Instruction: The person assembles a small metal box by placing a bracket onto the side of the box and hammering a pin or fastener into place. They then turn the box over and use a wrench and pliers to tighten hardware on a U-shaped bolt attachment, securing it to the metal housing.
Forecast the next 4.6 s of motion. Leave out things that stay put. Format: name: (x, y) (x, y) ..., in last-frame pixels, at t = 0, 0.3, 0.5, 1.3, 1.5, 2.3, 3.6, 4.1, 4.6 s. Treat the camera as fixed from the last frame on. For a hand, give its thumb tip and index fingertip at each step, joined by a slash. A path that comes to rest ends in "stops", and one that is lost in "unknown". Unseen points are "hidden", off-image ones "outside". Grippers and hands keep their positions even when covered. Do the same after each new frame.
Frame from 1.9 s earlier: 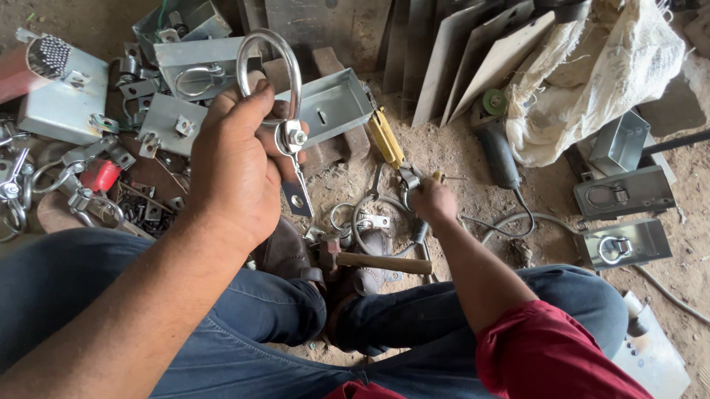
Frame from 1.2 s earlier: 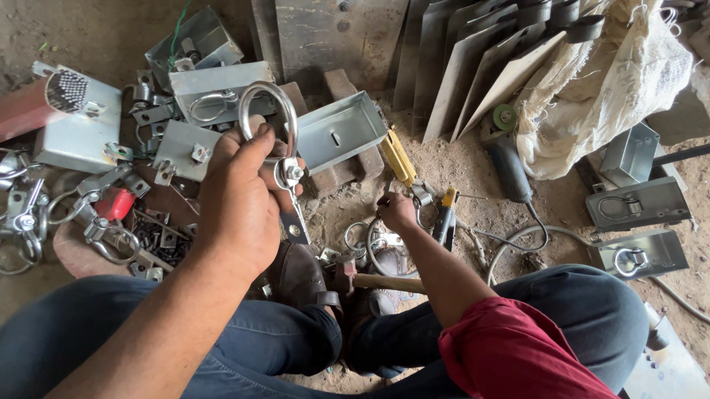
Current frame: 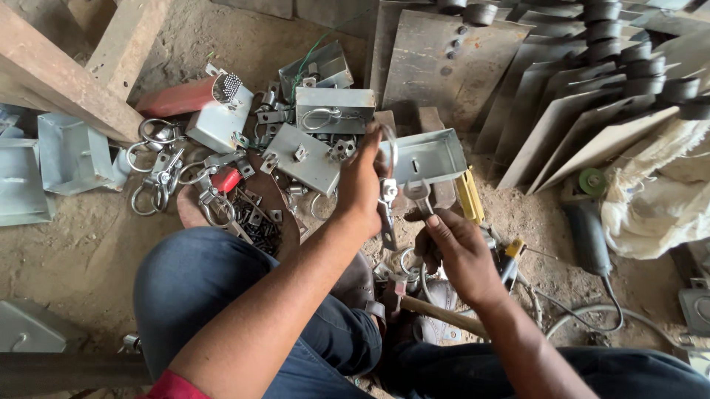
steel U-shaped shackle with bolted flat bracket: (388, 186) (390, 188) (389, 191) (396, 201) (402, 205) (401, 207) (396, 201) (409, 202) (414, 187)
open-ended steel wrench: (428, 216) (419, 226) (412, 234) (404, 248) (409, 253) (414, 257) (477, 241) (465, 230) (456, 221)
left hand: (372, 128)/(383, 152) (370, 131)/(375, 161) (363, 139)/(374, 162) (377, 158)/(395, 179) (395, 157)/(404, 186) (387, 151)/(399, 184) (380, 163)/(397, 171) (376, 153)/(407, 165) (393, 147)/(418, 148)
right hand: (434, 218)/(422, 235) (413, 228)/(418, 213) (407, 231)/(407, 227) (401, 247)/(390, 262) (405, 250)/(401, 270) (415, 250)/(411, 276) (495, 231)/(482, 230) (472, 242)/(460, 234) (448, 225)/(437, 231)

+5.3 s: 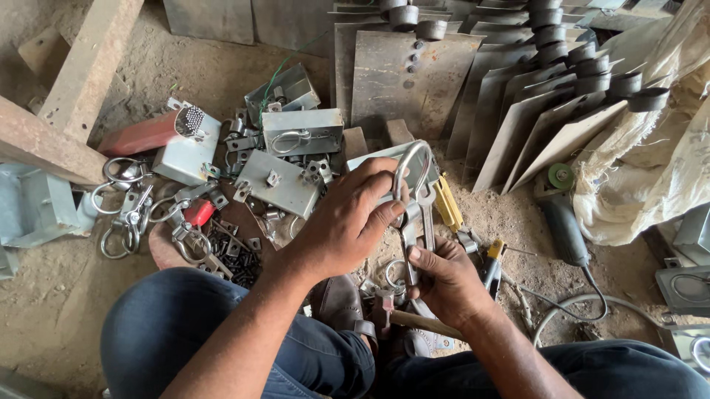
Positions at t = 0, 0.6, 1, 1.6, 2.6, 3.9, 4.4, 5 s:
steel U-shaped shackle with bolted flat bracket: (412, 208) (387, 206) (380, 210) (363, 214) (354, 202) (363, 203) (363, 213) (370, 198)
open-ended steel wrench: (428, 227) (421, 232) (423, 234) hidden (391, 247) (378, 254) (382, 259) (543, 289)
left hand: (402, 204)/(400, 193) (353, 180)/(389, 198) (336, 165)/(366, 167) (337, 158)/(351, 190) (308, 163)/(332, 178) (312, 175)/(340, 187) (343, 150)/(352, 187) (334, 162)/(347, 177)
right hand: (413, 249)/(410, 244) (391, 259)/(395, 250) (394, 262)/(403, 255) (514, 255)/(492, 247) (401, 245)/(392, 263) (390, 261)/(378, 280) (388, 268)/(389, 300) (441, 244)/(423, 236)

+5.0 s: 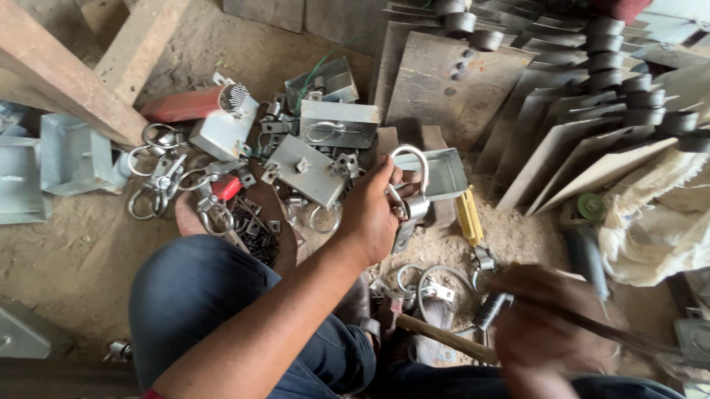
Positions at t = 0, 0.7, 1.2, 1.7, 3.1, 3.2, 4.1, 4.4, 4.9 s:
steel U-shaped shackle with bolted flat bracket: (409, 199) (408, 198) (411, 197) (426, 202) (432, 189) (429, 181) (442, 182) (456, 201) (438, 180)
open-ended steel wrench: (577, 319) (520, 260) (493, 232) (468, 225) (559, 231) (602, 215) (557, 195) (513, 208) (531, 209)
left hand: (381, 159)/(391, 176) (383, 163)/(395, 175) (378, 165)/(390, 179) (400, 158)/(415, 175) (422, 185)/(413, 213) (423, 186)/(414, 210) (430, 193)/(424, 224) (433, 201)/(424, 229) (417, 183)/(416, 219)
right hand: (475, 257)/(457, 245) (455, 256)/(451, 257) (470, 247)/(457, 256) (447, 241)/(449, 253) (549, 223)/(536, 220) (586, 228)/(570, 228) (516, 227)/(507, 245) (511, 230)/(495, 244) (560, 245)/(530, 261)

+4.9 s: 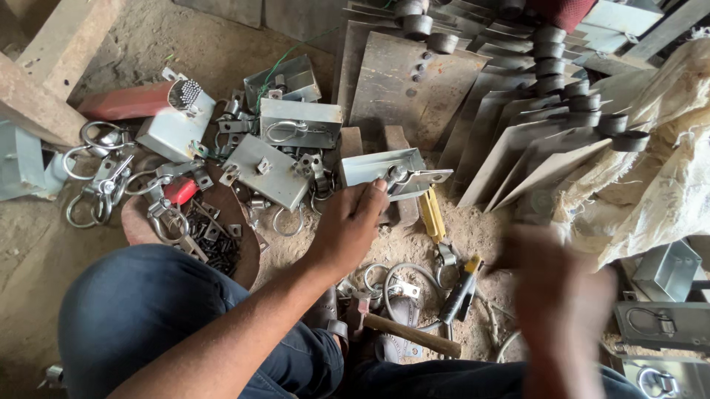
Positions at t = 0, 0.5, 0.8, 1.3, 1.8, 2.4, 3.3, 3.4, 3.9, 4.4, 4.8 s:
steel U-shaped shackle with bolted flat bracket: (399, 180) (402, 181) (419, 202) (416, 212) (399, 220) (421, 230) (420, 217) (427, 220) (400, 177) (416, 188) (413, 187)
open-ended steel wrench: (487, 204) (504, 204) (516, 207) (486, 245) (415, 247) (491, 230) (499, 229) (506, 227) (467, 227) (438, 228) (419, 228)
left hand: (379, 184)/(379, 220) (377, 195)/(369, 230) (382, 196)/(361, 230) (381, 197)/(371, 228) (380, 198)/(380, 227) (385, 193)/(408, 207) (386, 178)/(390, 191) (395, 188)/(397, 199) (362, 195)/(377, 206) (377, 203)/(390, 213) (378, 205)/(386, 213)
right hand: (515, 239)/(489, 255) (472, 228)/(456, 225) (499, 211)/(481, 194) (429, 249)/(446, 242) (408, 242)/(414, 236) (483, 238)/(470, 243) (483, 232)/(476, 236) (491, 229)/(481, 233) (492, 256)/(487, 250) (497, 252)/(498, 262) (442, 256)/(442, 269)

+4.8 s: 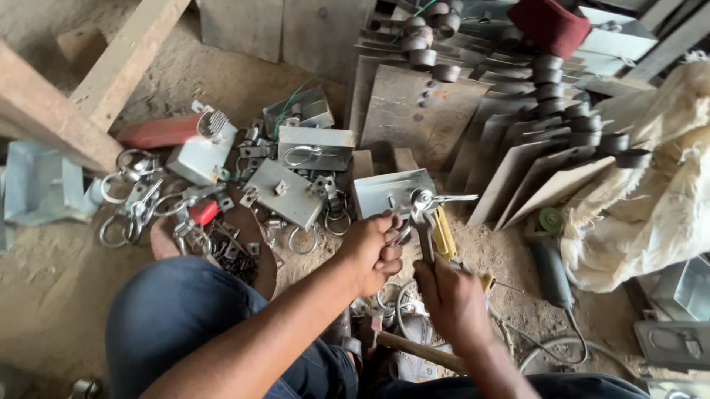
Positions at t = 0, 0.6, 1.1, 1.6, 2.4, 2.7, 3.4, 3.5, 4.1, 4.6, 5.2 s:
steel U-shaped shackle with bolted flat bracket: (420, 204) (443, 244) (431, 231) (428, 239) (440, 243) (462, 258) (433, 246) (434, 249) (456, 254) (406, 227) (423, 232)
open-ended steel wrench: (427, 244) (562, 225) (484, 231) (439, 269) (474, 297) (542, 256) (440, 295) (422, 297) (570, 248) (433, 290) (494, 302)
left hand: (387, 220)/(395, 228) (415, 220)/(411, 231) (405, 212)/(401, 223) (415, 222)/(411, 233) (422, 224)/(415, 236) (427, 233)/(429, 249) (417, 230)/(418, 249) (425, 231)/(424, 246) (429, 245)/(428, 254) (376, 201)/(426, 226) (423, 230)/(438, 252)
right hand: (450, 272)/(451, 285) (536, 238)/(516, 238) (474, 257)/(458, 240) (417, 275)/(438, 256) (460, 270)/(466, 277) (514, 241)/(496, 249) (418, 280)/(424, 263) (420, 281)/(422, 267) (529, 243)/(523, 251) (418, 303)/(418, 262) (455, 281)/(463, 269)

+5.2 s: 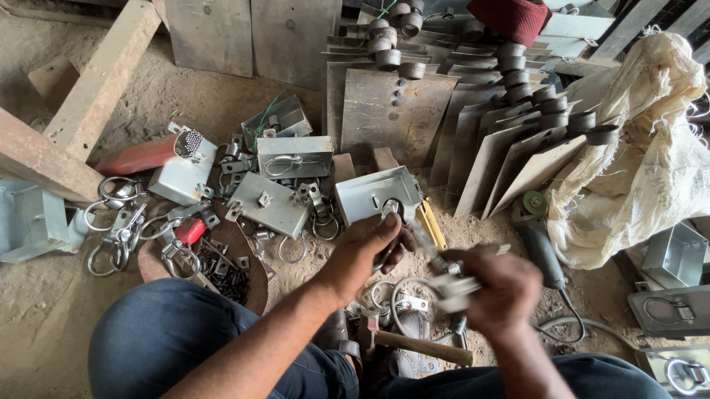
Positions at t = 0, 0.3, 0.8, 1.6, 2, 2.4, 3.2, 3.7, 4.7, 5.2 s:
steel U-shaped shackle with bolted flat bracket: (396, 224) (427, 250) (394, 228) (381, 194) (402, 208) (411, 211) (435, 251) (415, 257) (410, 255) (391, 257)
open-ended steel wrench: (472, 285) (553, 209) (436, 234) hidden hidden hidden (513, 235) (507, 252) (448, 261) (464, 253)
left hand: (394, 223)/(414, 243) (409, 251)/(433, 276) (394, 225)/(404, 245) (357, 204)/(367, 227) (375, 211)/(384, 228) (376, 219)/(391, 230) (402, 242)/(403, 255) (395, 234)/(407, 246) (405, 261)/(404, 267) (376, 244)/(377, 249)
right hand: (432, 269)/(439, 256) (516, 211)/(512, 208) (433, 241)/(430, 249) (480, 240)/(465, 242) (441, 251)/(427, 258) (424, 265)/(415, 276) (500, 247)/(493, 244) (484, 273)/(473, 273) (412, 282)/(423, 264) (440, 268)/(439, 257)

